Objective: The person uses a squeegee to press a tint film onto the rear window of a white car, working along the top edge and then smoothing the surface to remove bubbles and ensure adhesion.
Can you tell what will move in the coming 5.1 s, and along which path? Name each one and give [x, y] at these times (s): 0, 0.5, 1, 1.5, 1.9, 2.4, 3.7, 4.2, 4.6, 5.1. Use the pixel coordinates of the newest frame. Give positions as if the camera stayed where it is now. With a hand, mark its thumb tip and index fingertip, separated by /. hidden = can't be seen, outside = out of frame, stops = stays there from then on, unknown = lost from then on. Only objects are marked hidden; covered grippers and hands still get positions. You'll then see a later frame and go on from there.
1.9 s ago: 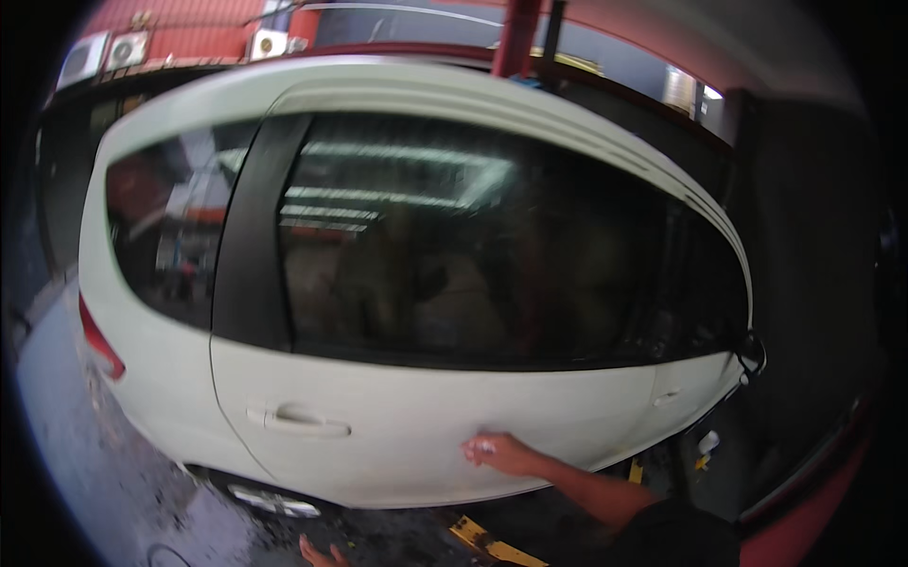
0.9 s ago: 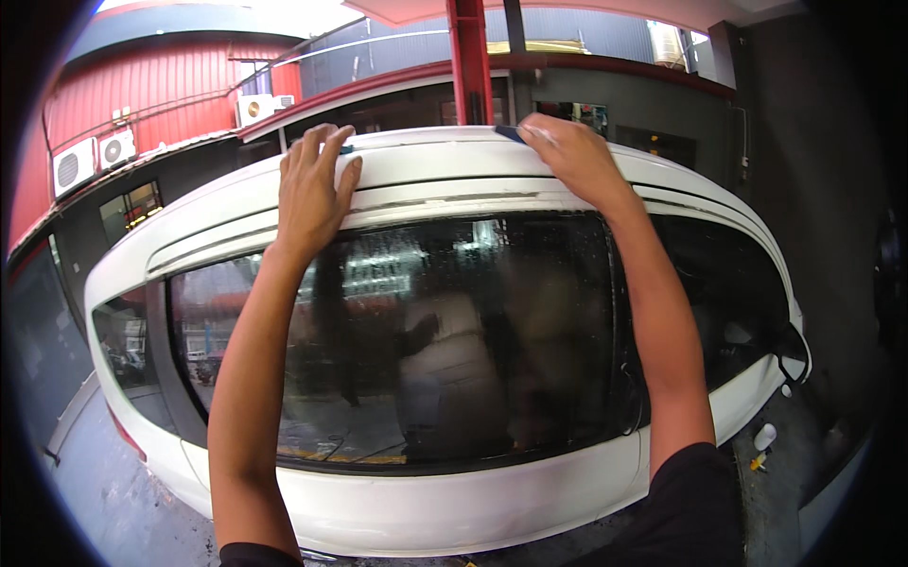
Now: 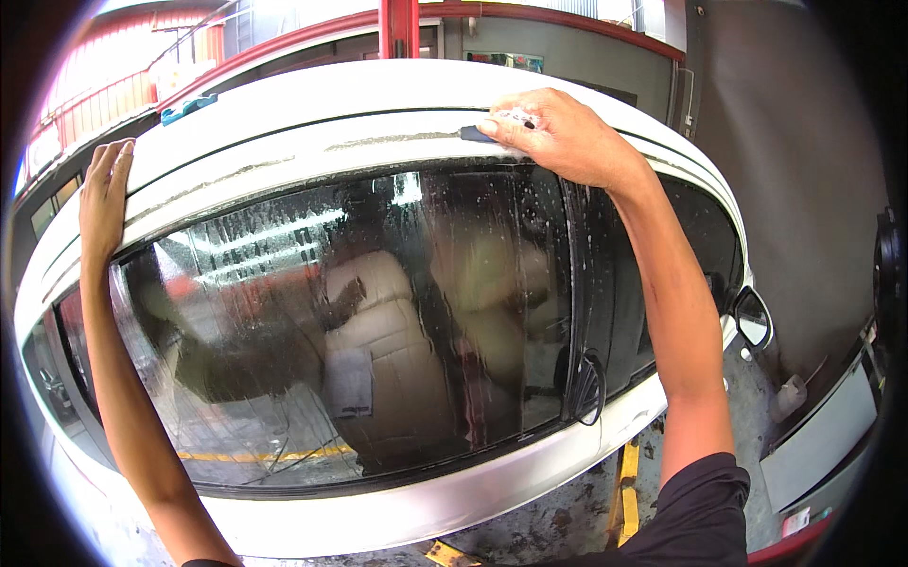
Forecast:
dark blue plastic scraper: [497, 135] [559, 138] [415, 158] [538, 130] [522, 122] [533, 131] [478, 141] [544, 126] [511, 131] [517, 135]
right hand: [479, 130]/[501, 137] [525, 118]/[552, 130] [362, 183]/[399, 163] [499, 113]/[520, 121] [480, 105]/[500, 114] [490, 114]/[510, 122] [409, 139]/[439, 138] [501, 107]/[523, 120] [468, 113]/[498, 125] [470, 112]/[495, 124]

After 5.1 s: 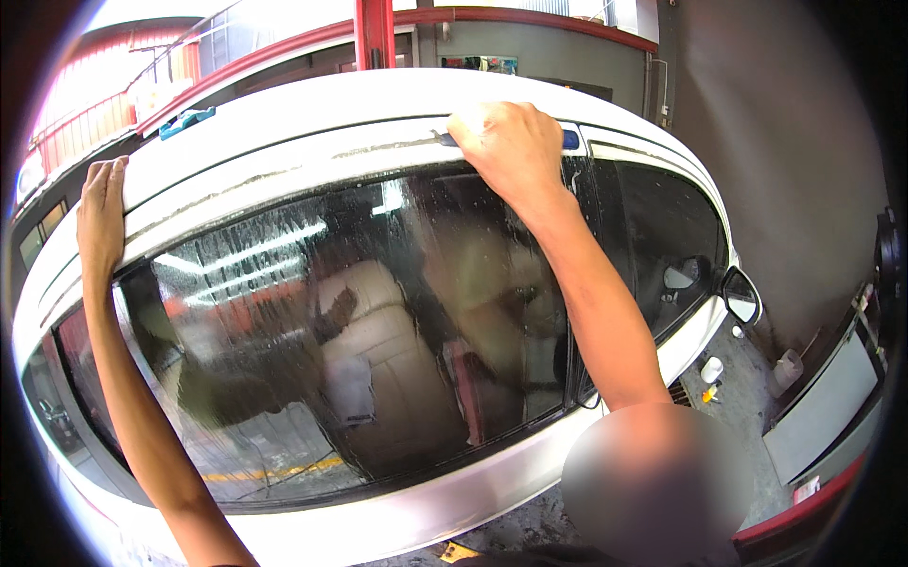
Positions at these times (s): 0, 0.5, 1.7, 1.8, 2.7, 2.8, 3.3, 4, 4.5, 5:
dark blue plastic scraper: [497, 139] [503, 136] [514, 143] [498, 144] [498, 130] [493, 131] [503, 131] [497, 131] [480, 127] [489, 129]
right hand: [452, 120]/[475, 130] [450, 120]/[474, 125] [467, 122]/[483, 129] [453, 125]/[471, 132] [445, 117]/[470, 125] [439, 117]/[465, 125] [449, 119]/[475, 125] [443, 115]/[468, 121] [426, 117]/[460, 122] [436, 112]/[468, 123]

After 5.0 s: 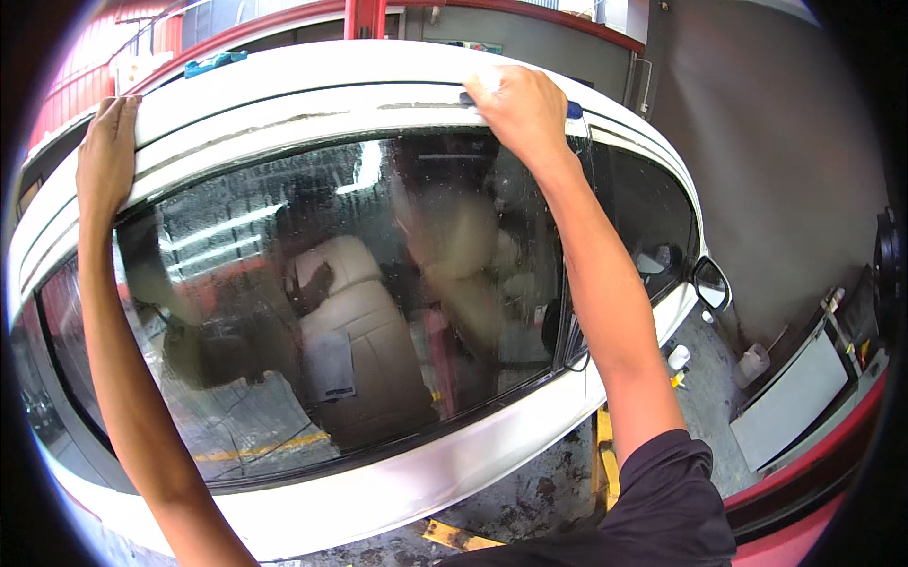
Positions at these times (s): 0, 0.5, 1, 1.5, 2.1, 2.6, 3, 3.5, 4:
dark blue plastic scraper: [511, 103] [512, 107] [544, 125] [519, 139] [489, 138] [487, 126] [480, 121] [478, 131] [505, 128]
left hand: [130, 103]/[130, 97] [143, 99]/[137, 96] [131, 104]/[127, 100] [99, 152]/[105, 143] [105, 153]/[116, 141] [108, 152]/[117, 140] [107, 155]/[116, 145] [110, 148]/[118, 140] [113, 143]/[116, 142]
right hand: [465, 81]/[490, 96] [459, 85]/[483, 96] [540, 130]/[531, 130] [525, 137]/[536, 146] [492, 134]/[501, 143] [494, 123]/[507, 130] [481, 116]/[499, 133] [483, 127]/[500, 139] [504, 123]/[521, 138]

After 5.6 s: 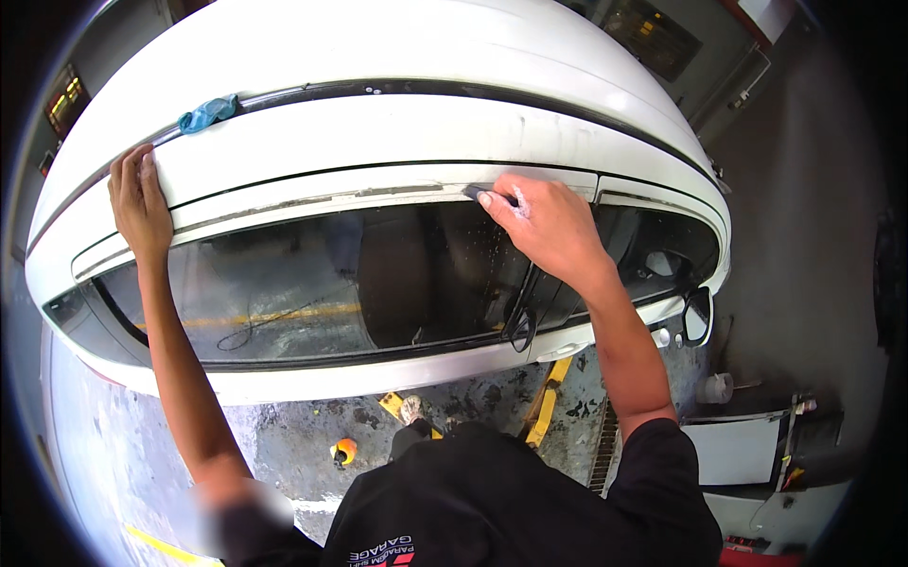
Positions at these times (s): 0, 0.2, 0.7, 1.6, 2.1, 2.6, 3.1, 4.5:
dark blue plastic scraper: [487, 196] [465, 194] [342, 238] [428, 186] [457, 193] [441, 192] [466, 191] [439, 189]
right hand: [490, 199]/[502, 206] [468, 196]/[483, 201] [358, 236]/[389, 235] [427, 197]/[445, 205] [457, 197]/[477, 203] [442, 200]/[461, 205] [466, 191]/[484, 197] [445, 193]/[460, 198]

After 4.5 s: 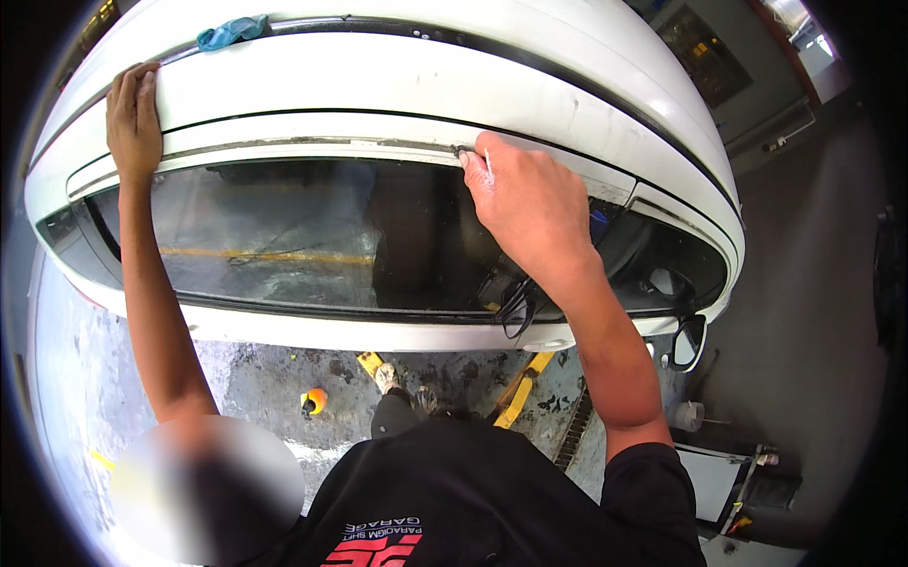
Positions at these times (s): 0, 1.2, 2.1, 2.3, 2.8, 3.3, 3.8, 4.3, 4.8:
dark blue plastic scraper: [470, 155] [463, 158] [471, 221] [490, 216] [478, 161] [440, 144] [466, 159] [473, 160] [460, 156]
left hand: [149, 76]/[156, 61] [150, 76]/[158, 62] [392, 151]/[387, 99] [433, 180]/[441, 103] [443, 173]/[431, 61] [453, 170]/[444, 59] [451, 174]/[439, 62] [440, 166]/[431, 64] [446, 175]/[430, 67]
right hand: [476, 160]/[490, 169] [466, 163]/[482, 175] [463, 233]/[448, 204] [490, 234]/[476, 219] [488, 168]/[498, 182] [460, 160]/[473, 170] [476, 165]/[493, 178] [472, 165]/[487, 183] [466, 161]/[484, 174]

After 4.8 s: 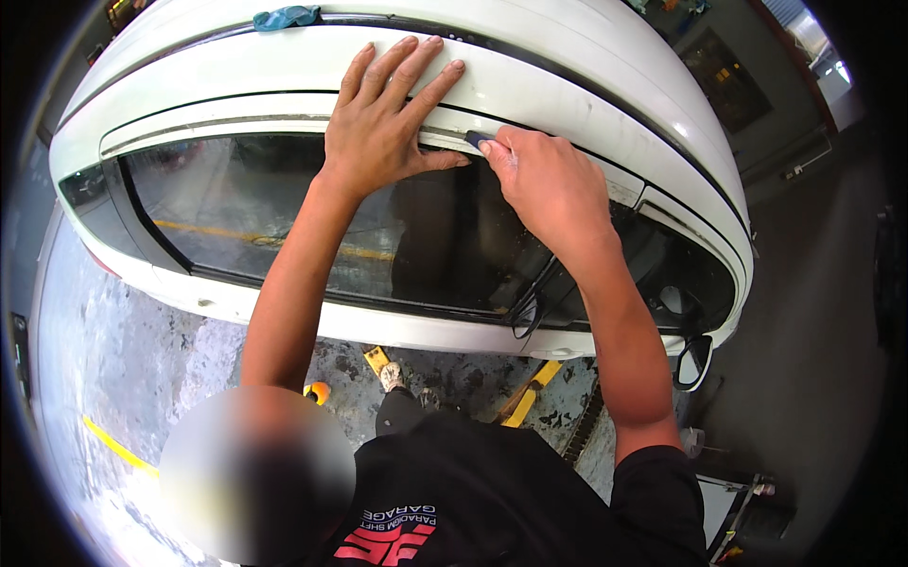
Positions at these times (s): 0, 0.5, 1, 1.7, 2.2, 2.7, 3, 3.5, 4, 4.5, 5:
dark blue plastic scraper: [484, 143] [497, 148] [409, 176] [478, 142] [435, 125] [475, 139] [473, 141] [485, 139] [473, 141] [413, 168] [457, 144]
left hand: [470, 160]/[463, 64] [428, 84]/[426, 32] [354, 39]/[354, 19] [351, 35]/[352, 16] [345, 39]/[348, 20] [347, 34]/[350, 15] [345, 37]/[345, 21] [341, 41]/[345, 20] stops
right hand: [489, 148]/[505, 162] [505, 150]/[523, 173] [421, 173]/[444, 185] [485, 145]/[502, 163] [441, 131]/[464, 149] [482, 143]/[502, 161] [479, 143]/[499, 161] [483, 137]/[507, 158] [478, 147]/[500, 164] [410, 171]/[433, 181] [455, 143]/[474, 161]

